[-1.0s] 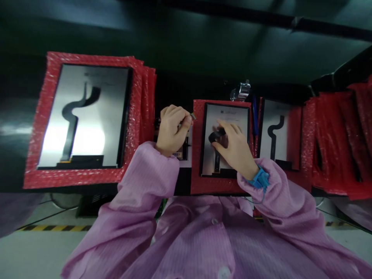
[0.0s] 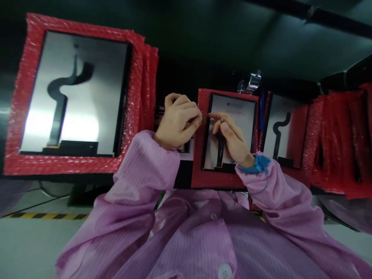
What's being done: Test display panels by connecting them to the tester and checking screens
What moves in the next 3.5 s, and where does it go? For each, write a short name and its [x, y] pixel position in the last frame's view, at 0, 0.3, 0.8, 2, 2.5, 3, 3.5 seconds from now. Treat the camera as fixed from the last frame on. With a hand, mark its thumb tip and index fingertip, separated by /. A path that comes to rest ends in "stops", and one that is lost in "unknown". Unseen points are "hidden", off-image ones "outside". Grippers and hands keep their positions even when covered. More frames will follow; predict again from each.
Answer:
silver-backed display panel with black flex cable: [230, 133] [230, 133] [230, 132] [229, 132] [229, 132] [230, 134] [236, 141]
left hand: [201, 118]/[197, 125] [203, 126]/[200, 133] [203, 127]/[198, 135] [203, 127]/[199, 133] [206, 128]/[202, 131] [199, 119]/[199, 114] [189, 149]/[188, 137]
right hand: [220, 124]/[209, 134] [208, 132]/[210, 138] [208, 132]/[210, 138] [208, 130]/[211, 138] [208, 132]/[210, 137] [214, 129]/[204, 127] [259, 117]/[244, 110]

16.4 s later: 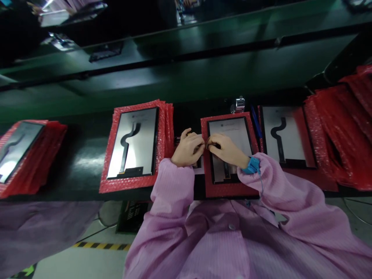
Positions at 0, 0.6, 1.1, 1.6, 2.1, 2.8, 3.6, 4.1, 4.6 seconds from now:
silver-backed display panel with black flex cable: [231, 150] [230, 150] [231, 151] [229, 149] [226, 149] [237, 146] [137, 142] [135, 146] [135, 146]
red bubble-wrap sleeve: [230, 156] [230, 156] [230, 156] [228, 156] [224, 156] [234, 151] [138, 147] [134, 154] [134, 154]
orange tester ribbon cable: [205, 143] [205, 144] hidden hidden hidden hidden [188, 122] stops
left hand: [203, 145]/[202, 149] [203, 145]/[203, 150] [201, 139]/[200, 145] [206, 158]/[200, 143] [228, 182]/[209, 161] [222, 180]/[197, 163] [109, 152]/[107, 161] [161, 191]/[165, 184] [226, 190]/[234, 186]
right hand: [209, 147]/[210, 149] [207, 147]/[209, 149] [209, 142]/[214, 147] [226, 123]/[220, 118] [229, 117]/[225, 117] [229, 113]/[228, 104] [243, 104]/[229, 102] unknown

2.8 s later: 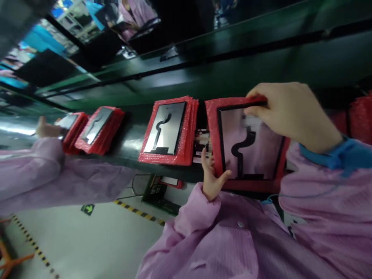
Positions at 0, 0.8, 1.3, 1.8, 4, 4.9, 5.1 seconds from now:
silver-backed display panel with black flex cable: [251, 143] [167, 128] stops
red bubble-wrap sleeve: [247, 147] [166, 133] [164, 136] stops
blue pen: [278, 124] [278, 124] [278, 124] [278, 124] [281, 177] outside [329, 183]
blue pen cap: hidden hidden hidden hidden [252, 180] [215, 185] [216, 181]
left hand: [231, 172]/[210, 152] [147, 133]/[145, 139] [178, 169]/[182, 164] [234, 184]/[243, 183] [253, 194]/[249, 175] [220, 188]/[217, 195] [215, 181]/[216, 186]
right hand: [246, 109]/[246, 100] [251, 97]/[240, 95] unknown

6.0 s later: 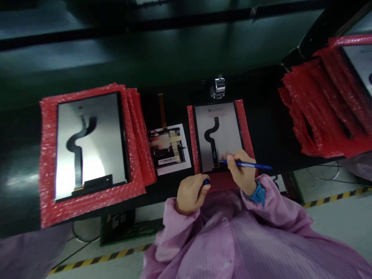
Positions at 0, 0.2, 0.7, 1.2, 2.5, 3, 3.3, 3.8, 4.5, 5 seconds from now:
blue pen: [247, 165] [253, 174] [256, 187] [256, 184] [261, 79] [237, 87] [238, 93] stops
blue pen cap: [206, 182] [210, 189] [218, 198] [226, 196] hidden hidden hidden hidden hidden hidden
orange tester ribbon cable: [162, 110] [162, 110] [162, 110] [162, 110] [162, 110] [160, 101] [161, 105] [154, 100] [182, 116] hidden
left hand: [208, 185]/[210, 181] [212, 196]/[215, 185] [220, 207]/[224, 194] [229, 209]/[228, 197] [187, 112]/[187, 109] [168, 119]/[159, 103] [164, 120]/[152, 100] [154, 100]/[166, 108] [180, 115]/[184, 121] [188, 128]/[190, 133]
right hand: [229, 155]/[234, 166] [233, 172]/[237, 179] [233, 188]/[238, 197] [236, 184]/[238, 197] [243, 87]/[246, 92] [241, 90]/[242, 87] [208, 138]/[209, 118] [203, 144]/[198, 124] [205, 132]/[200, 143] [200, 132]/[204, 138]

